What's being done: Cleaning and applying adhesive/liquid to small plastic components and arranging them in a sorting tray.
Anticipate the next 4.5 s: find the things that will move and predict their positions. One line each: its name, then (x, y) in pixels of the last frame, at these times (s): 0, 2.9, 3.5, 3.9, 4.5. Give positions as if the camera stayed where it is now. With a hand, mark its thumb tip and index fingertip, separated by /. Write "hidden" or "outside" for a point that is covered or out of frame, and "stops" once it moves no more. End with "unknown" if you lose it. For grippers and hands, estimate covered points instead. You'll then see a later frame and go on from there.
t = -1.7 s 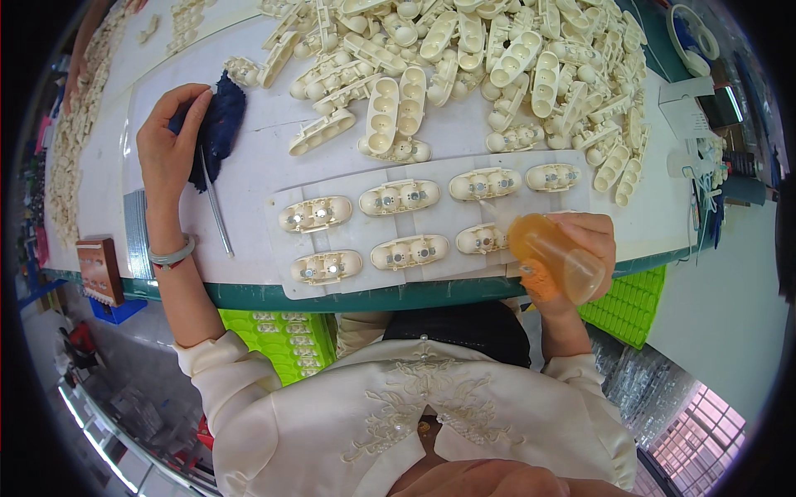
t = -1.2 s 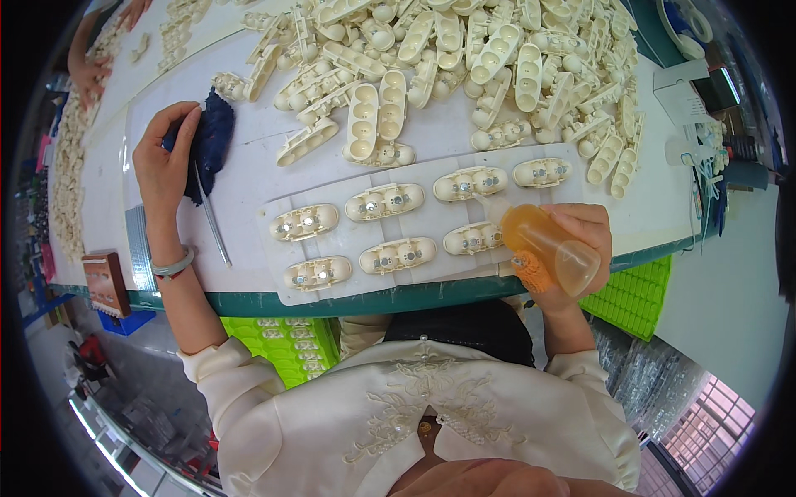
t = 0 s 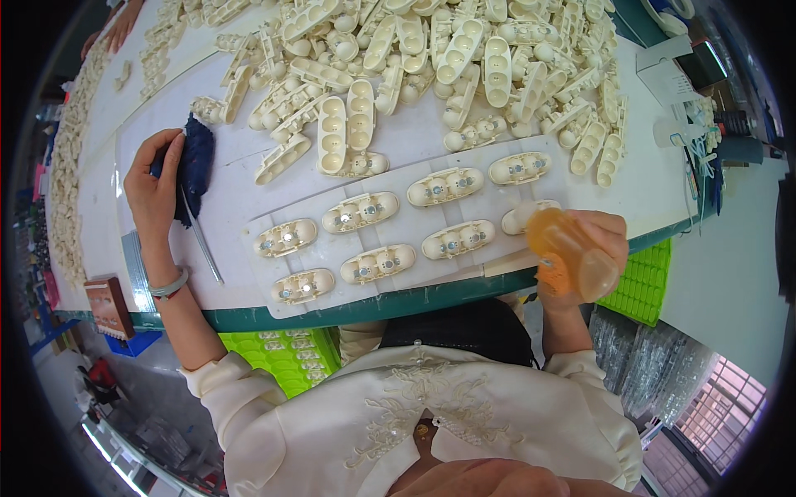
amber glue squeeze bottle: (568, 251) (583, 290) (397, 325) (384, 329) (400, 335)
left hand: (175, 142)/(174, 132) (186, 121)/(184, 113) (170, 123)/(172, 118) unknown
right hand: (535, 250)/(580, 220) (557, 305)/(606, 270) (399, 314)/(384, 307) (391, 322)/(371, 315) (401, 335)/(390, 322)

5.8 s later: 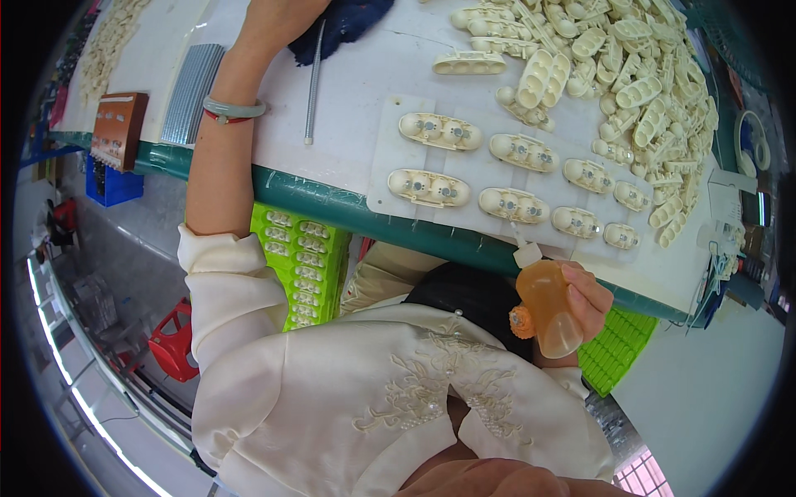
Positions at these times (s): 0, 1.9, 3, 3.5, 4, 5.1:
amber glue squeeze bottle: (547, 304) (577, 293) (594, 300) (597, 294) (618, 292) (620, 299)
right hand: (547, 299)/(564, 286) (533, 291)/(586, 274) (566, 294)/(610, 284) (575, 290)/(609, 275) (607, 292)/(623, 269) (604, 289)/(631, 280)

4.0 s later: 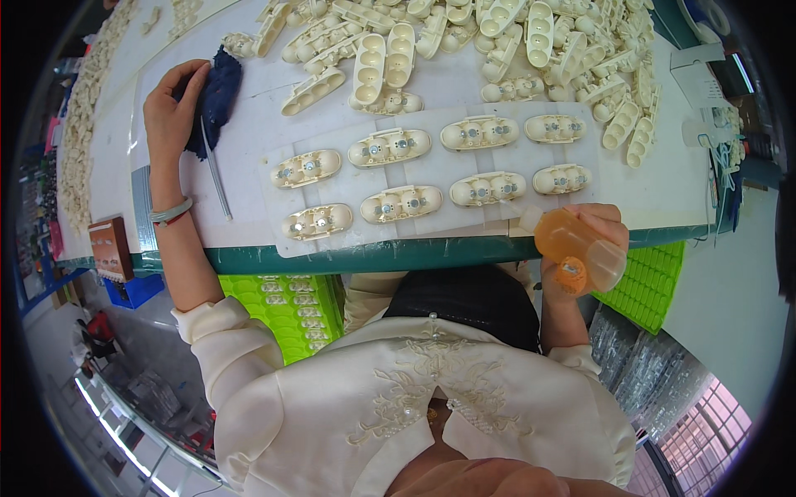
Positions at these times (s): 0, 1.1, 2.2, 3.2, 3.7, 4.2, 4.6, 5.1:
amber glue squeeze bottle: (577, 246) (602, 248) (638, 239) (651, 240) (653, 235) (654, 237) (651, 240) (699, 229)
left hand: (202, 70)/(202, 65) (200, 72)/(200, 66) (195, 76)/(195, 70) (190, 80)/(191, 73) (189, 79)/(191, 73) (188, 80)/(190, 73) (189, 80)/(190, 73) (162, 73)/(161, 64)
right hand: (557, 252)/(580, 214) (561, 247)/(598, 222) (600, 239)/(614, 213) (632, 248)/(630, 215) (625, 239)/(629, 213) (629, 240)/(634, 216) (610, 237)/(628, 221) (676, 216)/(696, 213)

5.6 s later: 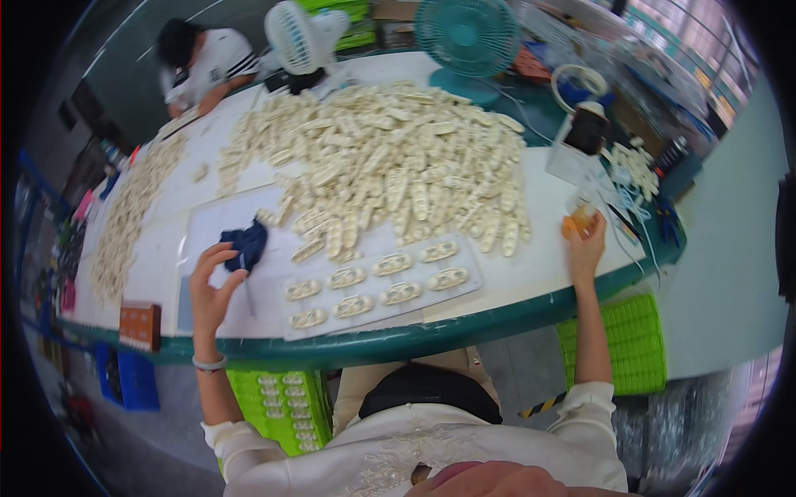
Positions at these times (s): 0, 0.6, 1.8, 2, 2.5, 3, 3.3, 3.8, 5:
amber glue squeeze bottle: (580, 219) (567, 211) (552, 176) stops
cream plastic pod with magnets: (303, 290) (303, 290) (302, 286) (305, 285) (232, 305) (291, 496) outside hidden hidden
cream plastic pod with magnets: (438, 252) (438, 252) (437, 248) (440, 249) (449, 245) (293, 409) (280, 415) hidden hidden
cream plastic pod with magnets: (448, 280) (448, 280) (448, 280) (448, 280) (448, 280) hidden hidden hidden (384, 354)
left hand: (243, 273)/(233, 254) (252, 311)/(244, 293) (304, 299)/(300, 276) (307, 298)/(302, 279) (243, 323)/(236, 302) outside outside outside (303, 312)/(296, 291)
right hand: (569, 223)/(591, 210) (548, 219)/(565, 203) (468, 251)/(454, 224) (467, 252)/(452, 236) (471, 239)/(458, 216) (309, 412)/(303, 398) (294, 418)/(289, 401) (337, 393)/(331, 385) (409, 354)/(400, 329)

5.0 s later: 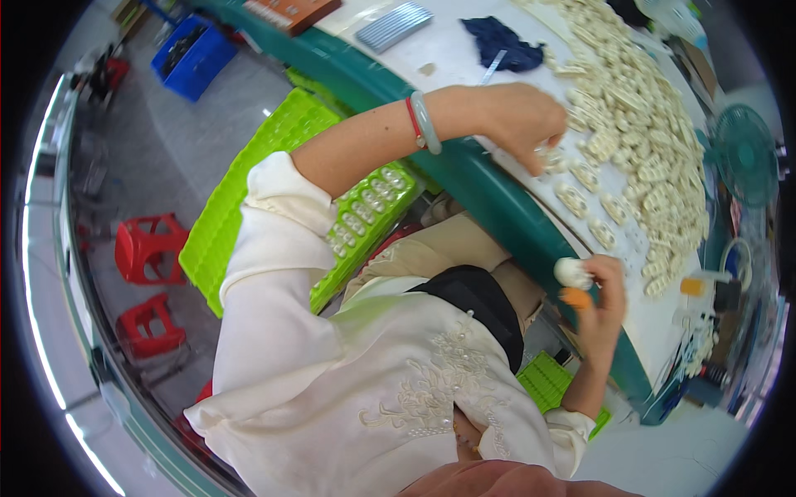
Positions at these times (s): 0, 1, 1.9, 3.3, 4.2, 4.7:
cream plastic pod with magnets: (585, 178) hidden hidden (263, 257) hidden hidden
cream plastic pod with magnets: (550, 159) (277, 269) (268, 272) hidden hidden hidden
cream plastic pod with magnets: (601, 232) hidden hidden (348, 210) hidden hidden
cream plastic pod with magnets: (572, 272) (326, 206) stops
left hand: (531, 159)/(542, 138) (284, 281)/(268, 278) (279, 270)/(257, 266) (268, 270)/(264, 263) (285, 259)/(262, 253) (566, 203)/(579, 180)
right hand: (571, 288)/(589, 267) (386, 218)/(393, 202) (509, 267)/(509, 248) (348, 219)/(358, 205) (492, 252)/(495, 245) (619, 229)/(625, 212)

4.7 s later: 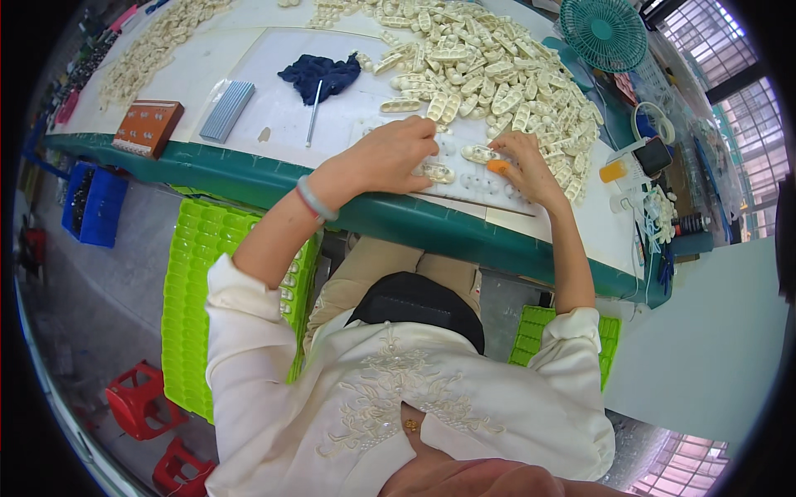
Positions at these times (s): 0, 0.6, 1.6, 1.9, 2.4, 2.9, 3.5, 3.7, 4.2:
cream plastic pod with magnets: (480, 154) (477, 143) (251, 317) (246, 319) hidden hidden hidden hidden hidden
cream plastic pod with magnets: (435, 173) (366, 148) (248, 357) (247, 350) hidden hidden hidden hidden hidden
cream plastic pod shell: hidden hidden hidden hidden (395, 106) (405, 109) (382, 127) (381, 131) (393, 135)
cream plastic pod shell: hidden hidden hidden hidden hidden (446, 108) (432, 148) stops
cream plastic pod shell: hidden hidden hidden hidden hidden (406, 119) (406, 119) (406, 119) (436, 126)
left hand: (426, 178)/(427, 152) (358, 171)/(357, 144) (256, 361)/(241, 362) (257, 350)/(240, 355) (234, 252)/(232, 242) (394, 117)/(394, 106) (377, 135)/(370, 127) (374, 141)/(366, 133) (383, 150)/(378, 141)
right hand: (498, 167)/(495, 149) (509, 155)/(505, 140) (263, 328)/(260, 308) (263, 328)/(265, 304) (416, 239)/(413, 225) (433, 120)/(449, 95) (436, 162)/(443, 142) (436, 170)/(444, 148) (439, 147)/(429, 123)

